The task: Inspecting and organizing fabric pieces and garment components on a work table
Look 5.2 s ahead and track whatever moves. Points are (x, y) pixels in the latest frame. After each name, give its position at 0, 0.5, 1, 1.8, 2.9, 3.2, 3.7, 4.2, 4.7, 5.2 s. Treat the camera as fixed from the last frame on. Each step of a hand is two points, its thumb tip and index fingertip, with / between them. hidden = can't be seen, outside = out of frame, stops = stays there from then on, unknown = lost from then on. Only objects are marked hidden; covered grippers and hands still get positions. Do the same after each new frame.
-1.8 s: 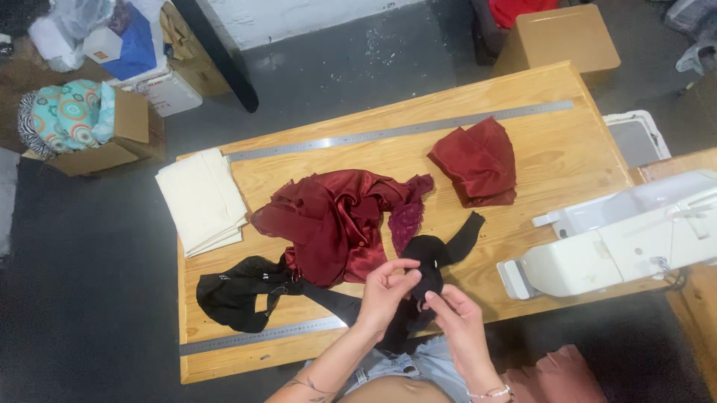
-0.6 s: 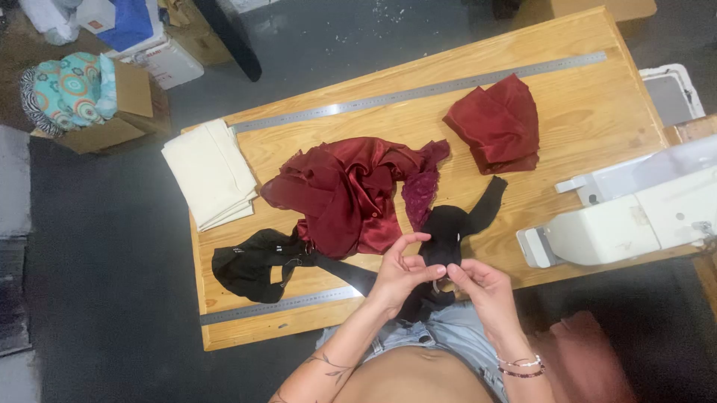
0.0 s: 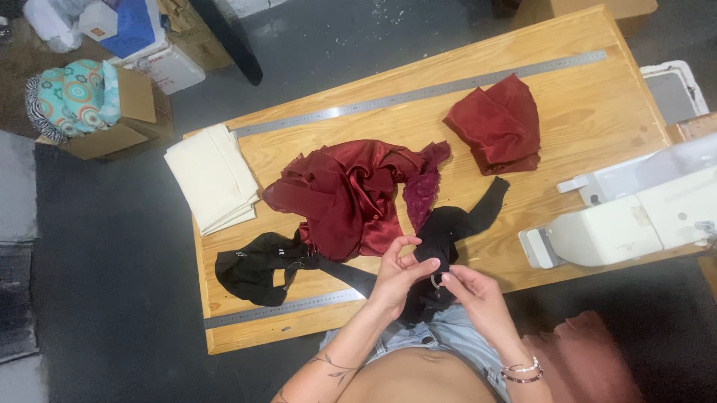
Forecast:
left hand: (436, 262)/(421, 244) (440, 268)/(422, 248) (441, 267)/(421, 246) (446, 270)/(427, 251) (448, 268)/(444, 245) (443, 265)/(440, 251) (442, 264)/(442, 255) (435, 258)/(437, 247) (428, 257)/(431, 242) (452, 281)/(450, 262)
right hand: (445, 279)/(439, 272) (450, 273)/(446, 273) (450, 278)/(449, 267) (447, 277)/(449, 273) (443, 283)/(455, 283) (440, 284)/(444, 283) (442, 284)/(450, 278) (447, 276)/(449, 269) (446, 279)/(448, 262) (449, 276)/(454, 265)

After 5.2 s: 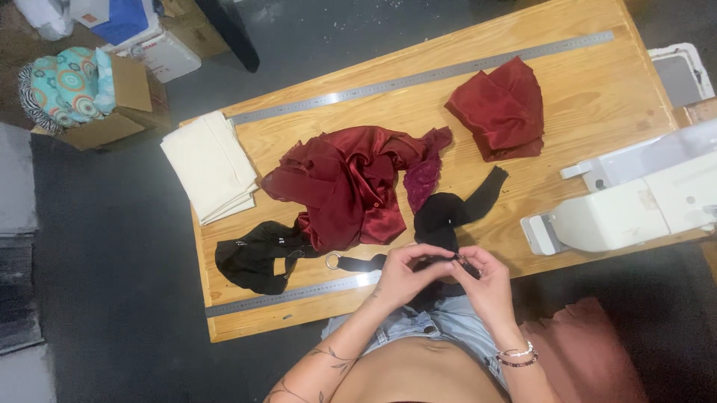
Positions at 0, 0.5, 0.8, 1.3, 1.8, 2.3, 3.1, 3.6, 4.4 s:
black garment with metal rings: (437, 246) (427, 246) (415, 243) (398, 245) (412, 246) (408, 243) (438, 267) (440, 262) (468, 262)
left hand: (453, 268)/(451, 249) (427, 241)/(427, 233) (431, 247)/(428, 237) (431, 245)/(425, 236) (431, 244)/(426, 237) (431, 249)/(424, 227) (444, 249)/(446, 253) (441, 273)/(440, 258) (447, 265)/(444, 249)
right hand: (450, 263)/(454, 252) (432, 268)/(437, 252) (439, 264)/(441, 251) (438, 257)/(441, 253) (439, 253)/(441, 244) (439, 263)/(443, 249) (451, 265)/(454, 252) (450, 268)/(451, 256) (453, 263)/(454, 244)

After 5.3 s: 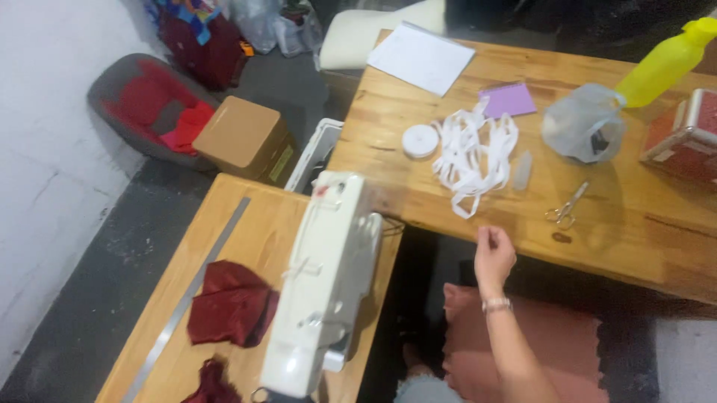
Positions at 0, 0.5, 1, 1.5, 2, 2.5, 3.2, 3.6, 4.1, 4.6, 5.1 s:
translucent plastic pin case: (522, 171) (518, 171) (426, 274) outside outside outside outside outside outside outside (237, 399)
translucent case lid with hang tab: hidden hidden hidden hidden outside outside (280, 387) stops
right hand: (481, 229)/(482, 230) (511, 184)/(520, 192) (403, 308)/(396, 308) outside outside outside outside outside outside outside/(289, 399) outside/(301, 402)

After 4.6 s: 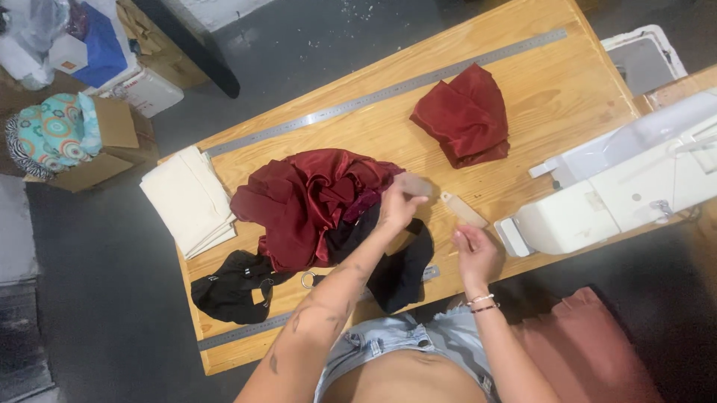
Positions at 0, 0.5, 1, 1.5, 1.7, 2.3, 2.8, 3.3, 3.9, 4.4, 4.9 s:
translucent plastic pin case: (414, 185) (424, 187) (430, 186) stops
left hand: (426, 198)/(413, 181) (426, 201)/(424, 178) (393, 225)/(394, 224) (388, 232)/(381, 219) (391, 233)/(386, 224) (407, 246)/(399, 233) (408, 259)/(404, 248) (414, 272)/(411, 257) (409, 279)/(410, 255) (410, 280)/(408, 249) (417, 280)/(413, 247)
right hand: (457, 234)/(460, 227) (459, 241)/(459, 238) (452, 238)/(446, 230) (406, 234)/(408, 230) (408, 234)/(409, 232) (418, 244)/(418, 244) (420, 267)/(429, 265) (415, 274)/(424, 270) (424, 269)/(424, 264) stops

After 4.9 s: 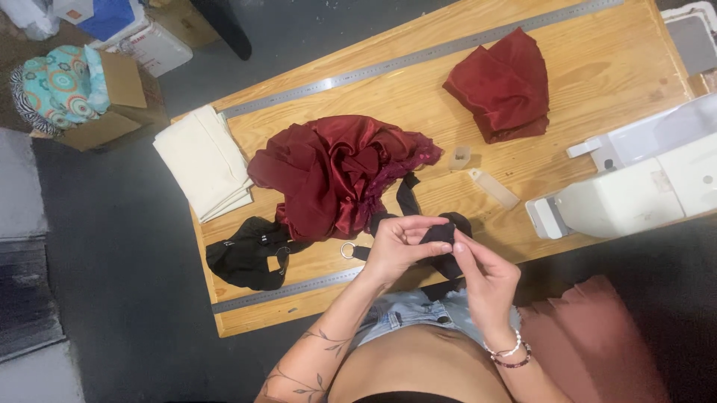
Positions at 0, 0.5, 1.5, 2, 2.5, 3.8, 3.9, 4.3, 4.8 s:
black garment with metal rings: (439, 237) (433, 246) (411, 246) (388, 234) (369, 230) (379, 226) (377, 224) (363, 236) (374, 202)
left hand: (450, 253)/(447, 219) (434, 267)/(440, 208) (367, 253)/(359, 260) (292, 257)/(302, 248) (288, 229)/(291, 227) (436, 268)/(432, 250) (435, 268)/(431, 257) (422, 299)/(421, 289) (402, 343)/(415, 333)
right hand: (455, 244)/(456, 233) (449, 235)/(458, 216) (463, 233)/(491, 202) (478, 217)/(507, 192) (428, 202)/(444, 169) (454, 226)/(457, 219) (426, 225)/(426, 216) (372, 207)/(371, 200) (383, 144)/(380, 139)

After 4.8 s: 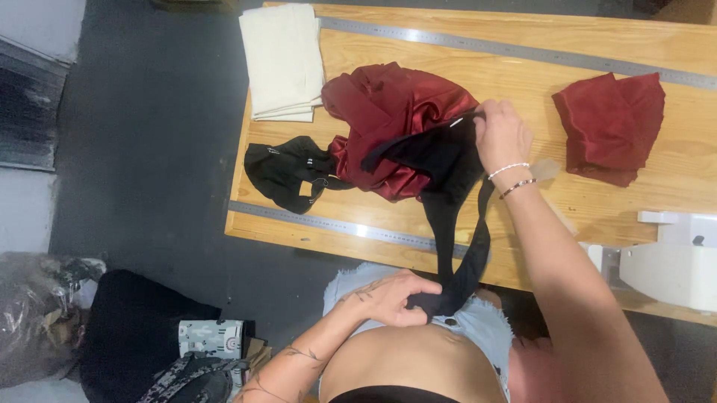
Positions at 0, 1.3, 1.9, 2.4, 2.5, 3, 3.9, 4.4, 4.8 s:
black garment with metal rings: (448, 174) (446, 176) (447, 195) (449, 198) (450, 199) (450, 198) (442, 217) (442, 228) (436, 224)
left hand: (418, 313)/(435, 309) (379, 160)/(379, 140) (425, 190)/(426, 175) (445, 205)/(435, 193) (444, 205)/(435, 194) (452, 224)/(446, 209) (440, 210)/(413, 208) (442, 226)/(426, 216) (450, 181)/(443, 194)
right hand: (478, 122)/(478, 116) (403, 212)/(401, 201) (451, 203)/(451, 200) (458, 216)/(458, 214) (454, 218)/(460, 213) (447, 219)/(454, 211) (452, 208)/(463, 200) (437, 232)/(442, 204) (440, 228)/(442, 222)

